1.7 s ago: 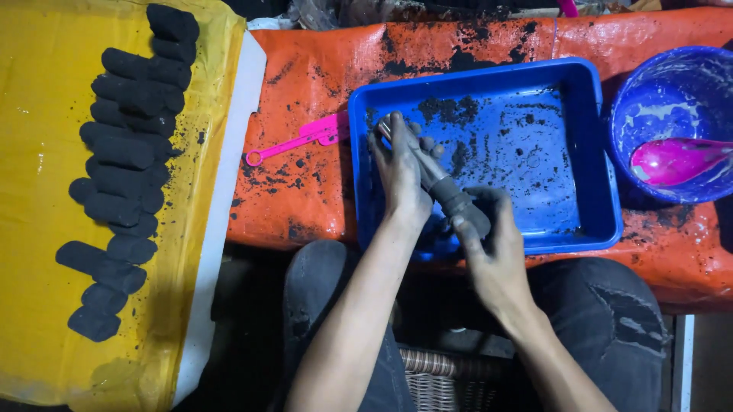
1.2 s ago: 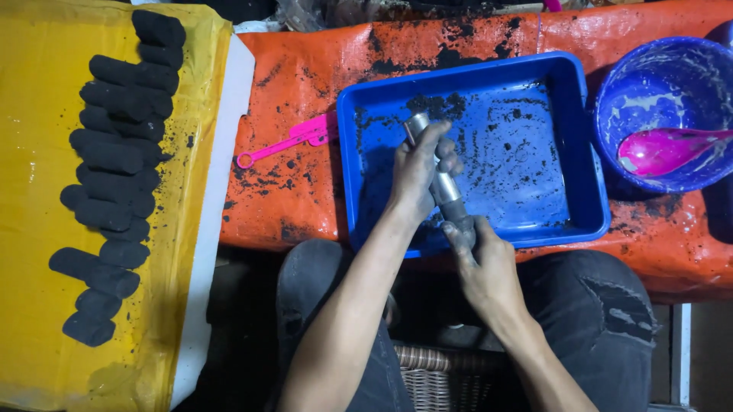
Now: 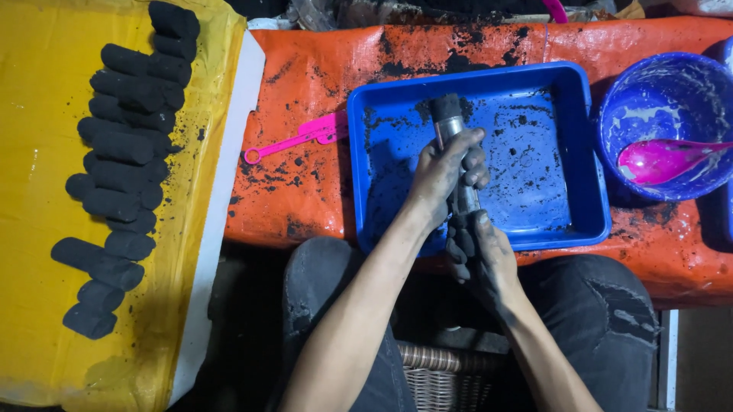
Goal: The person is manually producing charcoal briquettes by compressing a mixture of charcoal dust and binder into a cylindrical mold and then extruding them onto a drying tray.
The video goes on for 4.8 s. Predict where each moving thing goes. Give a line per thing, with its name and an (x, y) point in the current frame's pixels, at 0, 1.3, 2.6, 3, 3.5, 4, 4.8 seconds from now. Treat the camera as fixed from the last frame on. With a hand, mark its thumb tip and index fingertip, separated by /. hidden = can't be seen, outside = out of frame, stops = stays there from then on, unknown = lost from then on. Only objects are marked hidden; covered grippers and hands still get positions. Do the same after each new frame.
metal cylindrical mold with plunger: (460, 177) (484, 208) (464, 156) (448, 162) stops
black charcoal briquette: (446, 106) (530, 152) (512, 176) (469, 160) (253, 96) (153, 52) (161, 46)
left hand: (485, 129)/(475, 140) (526, 204)/(506, 210) (513, 176)/(501, 131) (478, 181)/(470, 135) (273, 103)/(250, 81) (164, 59)/(134, 36) (178, 55)/(137, 23)
right hand: (482, 212)/(462, 253) (542, 147)/(514, 150) (514, 158)/(515, 159) (514, 153)/(496, 159) (479, 173)/(475, 179) (469, 180)/(473, 181) (471, 182)/(474, 182)

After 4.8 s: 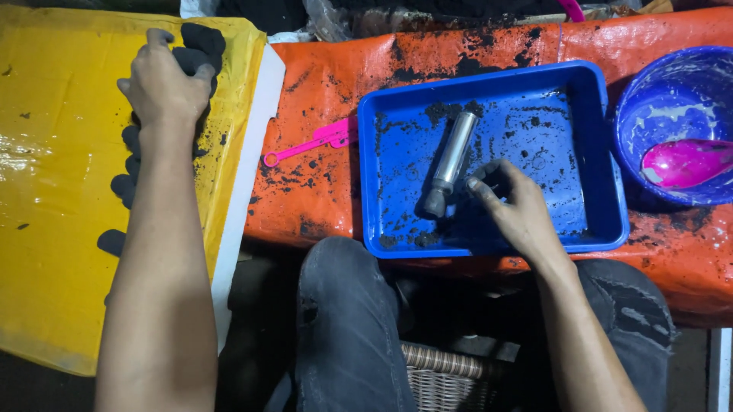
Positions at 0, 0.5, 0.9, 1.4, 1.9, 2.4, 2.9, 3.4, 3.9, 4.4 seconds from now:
metal cylindrical mold with plunger: (451, 160) (457, 158) (419, 151) (418, 117) stops
round purple-blue bowl: (685, 126) (685, 126) (685, 126) (685, 126) (685, 126) (685, 126) (683, 102) (499, 123) (512, 145) (532, 162)
pink plastic ladle with paste residue: (691, 161) (691, 161) (691, 161) (691, 161) (691, 161) (691, 161) (701, 132) (529, 134) (535, 165) (552, 190)
left hand: (205, 68)/(171, 41) (339, 71)/(334, 58) (383, 157)/(358, 133) (370, 163)/(366, 155) (379, 139)/(360, 109) (447, 134)/(444, 114) (488, 142)/(482, 120) (469, 117)/(429, 121) (467, 127)/(440, 126) (483, 130)/(474, 118)
right hand: (471, 182)/(476, 182) (435, 182)/(478, 154) (408, 180)/(428, 147) (416, 182)/(415, 161) (730, 130)/(728, 137) (709, 191)/(702, 199) (730, 167)/(710, 162) (581, 162)/(566, 171) outside (666, 135)/(648, 154)

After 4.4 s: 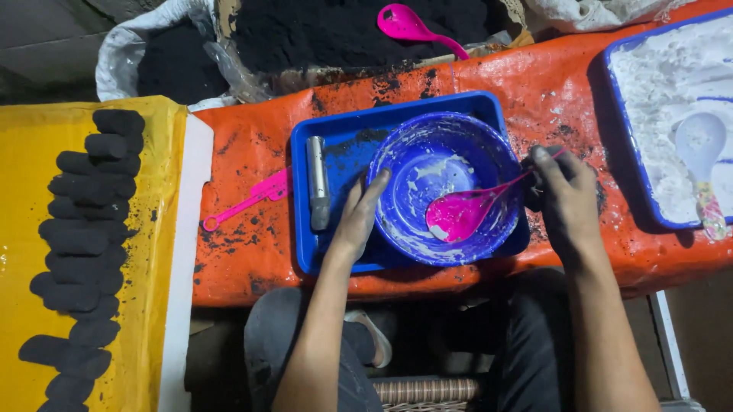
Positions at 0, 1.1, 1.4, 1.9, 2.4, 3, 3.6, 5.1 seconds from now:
round purple-blue bowl: (446, 188) (383, 157) (352, 138) (369, 143) (401, 147) (438, 169) (434, 172) (433, 173)
pink plastic ladle with paste residue: (472, 207) (520, 131) (484, 146) (491, 217) stops
white plastic rice spoon: (702, 158) (702, 158) (702, 158) (702, 158) (702, 158) (729, 139) outside (578, 109)
left hand: (387, 173)/(387, 158) (332, 159)/(334, 155) (299, 156)/(285, 170) (315, 157)/(300, 165) (352, 156)/(338, 159) (400, 169)/(372, 172) (390, 173)/(378, 169) (376, 175)/(372, 168)
right hand: (538, 151)/(530, 167) (584, 137)/(587, 150) (529, 155)/(541, 163) (507, 190)/(510, 184) (708, 205)/outside (726, 188)/outside outside (644, 140)/(620, 129)

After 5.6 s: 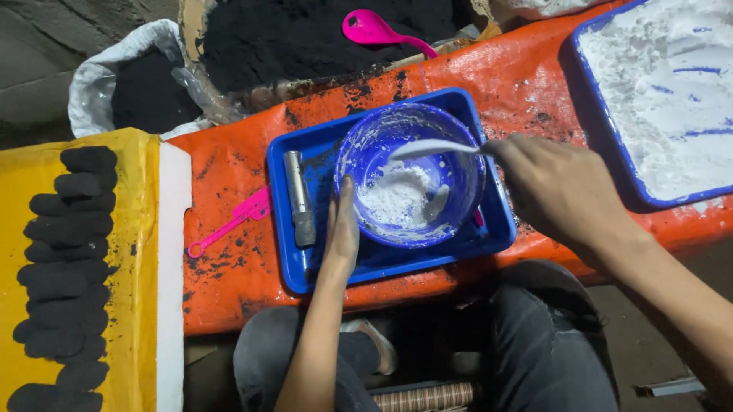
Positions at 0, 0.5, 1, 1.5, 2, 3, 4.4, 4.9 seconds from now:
white plastic rice spoon: (433, 149) (662, 123) (633, 92) (669, 130) (681, 192) (682, 128) (659, 95) (673, 121)
right hand: (516, 169)/(492, 153) outside/(727, 147) (669, 110)/(656, 124) (698, 144)/(711, 155) outside (717, 154)/(729, 161) (700, 129)/(710, 127) (702, 139)/(707, 140)

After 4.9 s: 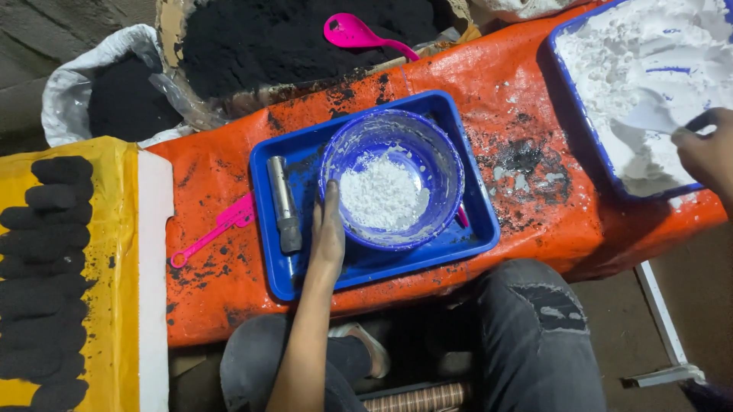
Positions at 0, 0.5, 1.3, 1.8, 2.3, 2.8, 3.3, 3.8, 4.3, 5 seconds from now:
white plastic rice spoon: (651, 118) (638, 99) (521, 100) (605, 92) (668, 86) (652, 91) (643, 124) (624, 121) (641, 116) (417, 152)
left hand: (333, 187)/(329, 180) (332, 184)/(323, 181) (329, 184)/(323, 173) (348, 174)/(329, 172) (341, 183)/(330, 166) (340, 186)/(329, 166) (339, 184)/(330, 167) (340, 185)/(331, 165) (339, 185)/(329, 167) (333, 186)/(330, 172)
right hand: (678, 135)/(683, 136) (678, 132)/(685, 126) (563, 140)/(576, 134) unknown

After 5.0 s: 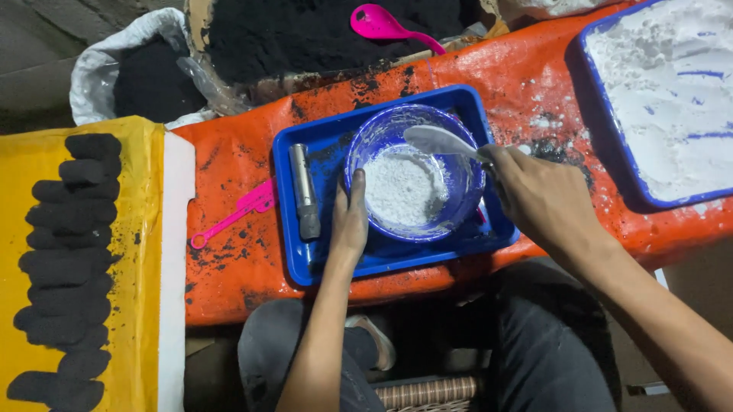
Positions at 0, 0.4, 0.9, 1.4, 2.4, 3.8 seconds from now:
round purple-blue bowl: (415, 173) (413, 173) (413, 174) (412, 174) (417, 172) (393, 189)
white plastic rice spoon: (443, 143) (444, 158) (433, 165) (409, 213) (443, 187) (709, 157)
left hand: (358, 172)/(352, 160) (368, 165)/(353, 168) (369, 164)/(353, 169) (362, 171)/(349, 174) (359, 172)/(345, 174) (349, 212)/(330, 196)
right hand: (495, 171)/(486, 151) (494, 187)/(488, 167) (481, 195)/(484, 174) (445, 236)/(438, 215) (488, 205)/(491, 189) outside

